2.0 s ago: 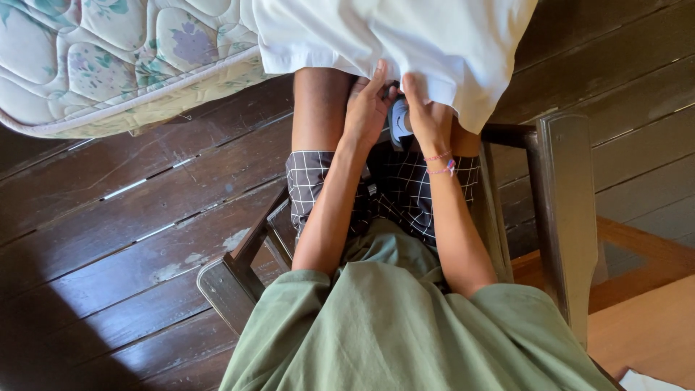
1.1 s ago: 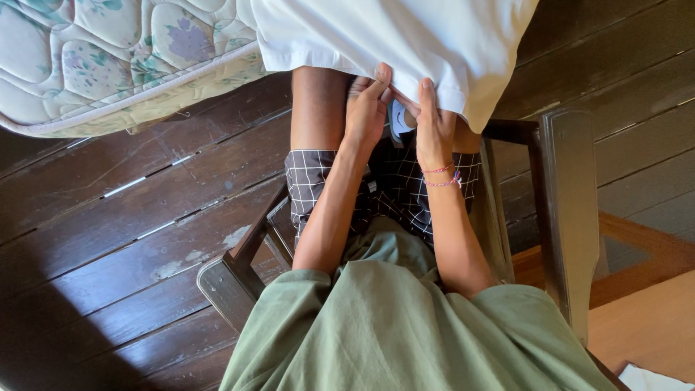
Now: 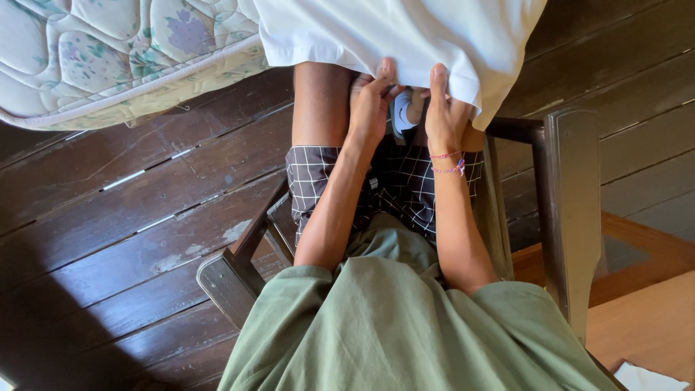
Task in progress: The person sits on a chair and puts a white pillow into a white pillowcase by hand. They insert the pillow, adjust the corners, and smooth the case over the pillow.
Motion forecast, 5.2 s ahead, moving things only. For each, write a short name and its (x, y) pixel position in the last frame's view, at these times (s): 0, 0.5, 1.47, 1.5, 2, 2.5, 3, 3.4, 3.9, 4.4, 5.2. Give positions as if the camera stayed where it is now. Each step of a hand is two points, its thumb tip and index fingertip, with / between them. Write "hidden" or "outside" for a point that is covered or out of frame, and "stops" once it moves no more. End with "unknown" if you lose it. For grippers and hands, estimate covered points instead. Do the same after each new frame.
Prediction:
left hand: (385, 66)/(393, 69) (388, 69)/(392, 69) (380, 65)/(391, 65) (379, 65)/(393, 65) (439, 83)/(446, 95) (446, 74)/(453, 94) (446, 78)/(455, 90) (447, 81)/(453, 97) (451, 82)/(454, 90) (447, 83)/(446, 94) (443, 83)/(440, 104)
right hand: (437, 69)/(436, 67) (432, 73)/(433, 68) (505, 106)/(479, 110) (504, 106)/(479, 112) (504, 114)/(492, 105) (502, 117)/(499, 102) (502, 114)/(494, 104) (503, 112)/(495, 102) (500, 113)/(496, 101) (505, 127)/(489, 139) (449, 89)/(457, 79)

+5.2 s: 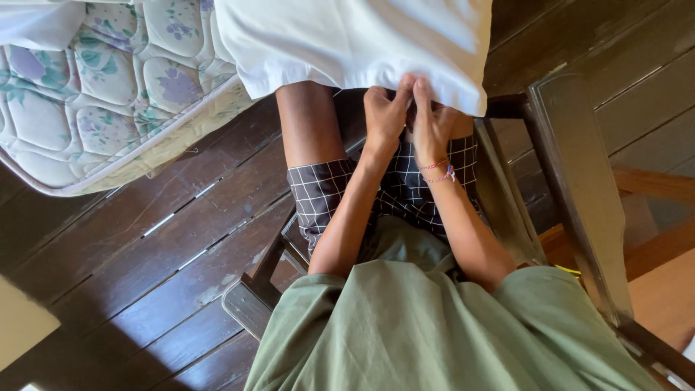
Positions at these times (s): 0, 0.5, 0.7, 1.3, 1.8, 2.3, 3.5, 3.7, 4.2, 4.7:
white pillow in pillowcase: (355, 41) (358, 39) (360, 42) (359, 38) (357, 36) (356, 34) (356, 26) (356, 24) (355, 25) (361, 19)
left hand: (412, 80)/(415, 100) (435, 73)/(431, 106) (440, 75)/(438, 108) (427, 75)/(430, 112) (432, 74)/(441, 118) (432, 76)/(436, 113) (423, 83)/(427, 115) (424, 81)/(428, 113) (409, 82)/(419, 100) (298, 74)/(308, 68)
right hand: (417, 85)/(425, 73) (449, 77)/(431, 109) (449, 80)/(434, 111) (444, 79)/(432, 106) (448, 79)/(437, 114) (445, 79)/(439, 108) (420, 88)/(426, 89) (421, 85)/(425, 86) (439, 80)/(431, 104) (446, 97)/(433, 134)

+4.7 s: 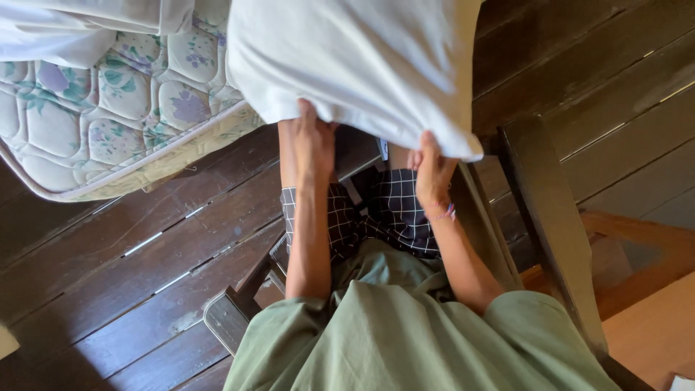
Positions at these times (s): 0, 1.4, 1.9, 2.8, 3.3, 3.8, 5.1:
white pillow in pillowcase: (355, 61) (315, 42) (321, 104) (327, 81) (322, 83) (332, 99) (324, 85)
left hand: (297, 101)/(307, 98) (158, 77)/(135, 44) (167, 117)/(74, 42) (261, 54)/(205, 35) (193, 20)/(155, 24) (150, 36)/(129, 33) (261, 15)/outside
right hand: (426, 130)/(415, 161) (416, 112)/(410, 134) (465, 154)/(468, 169) (383, 24)/outside (402, 1)/outside outside outside

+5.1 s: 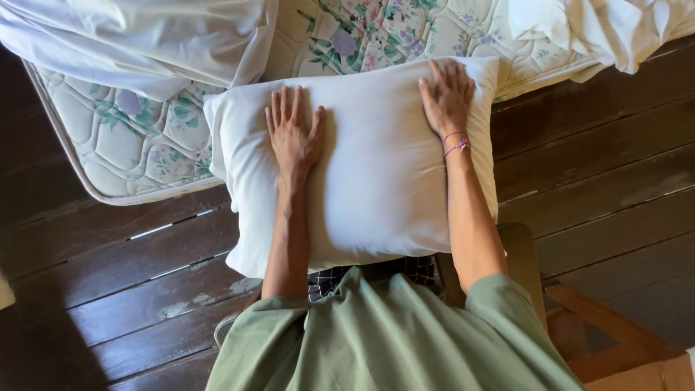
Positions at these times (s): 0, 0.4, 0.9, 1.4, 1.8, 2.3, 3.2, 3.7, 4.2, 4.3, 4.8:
white pillow in pillowcase: (358, 165) (355, 167) (355, 190) (359, 182) (359, 165) (358, 165) (352, 198) (360, 177) (361, 164) (360, 164) (355, 160)
left hand: (321, 109)/(298, 87) (297, 109)/(274, 91) (309, 124)/(287, 101) (332, 208)/(294, 180) (299, 192)/(246, 176) (269, 179)/(249, 174) (347, 217)/(337, 184) (336, 168)/(318, 138) (265, 125)/(235, 110) (259, 124)/(229, 113) (246, 123)/(224, 113)
right hand: (419, 79)/(430, 59) (471, 72)/(480, 53) (437, 140)/(450, 108) (367, 208)/(382, 172) (435, 175)/(473, 153) (454, 148)/(472, 144) (357, 230)/(346, 202) (349, 177)/(349, 141) (396, 107)/(408, 76) (418, 88)/(427, 63) (458, 59)/(470, 45)

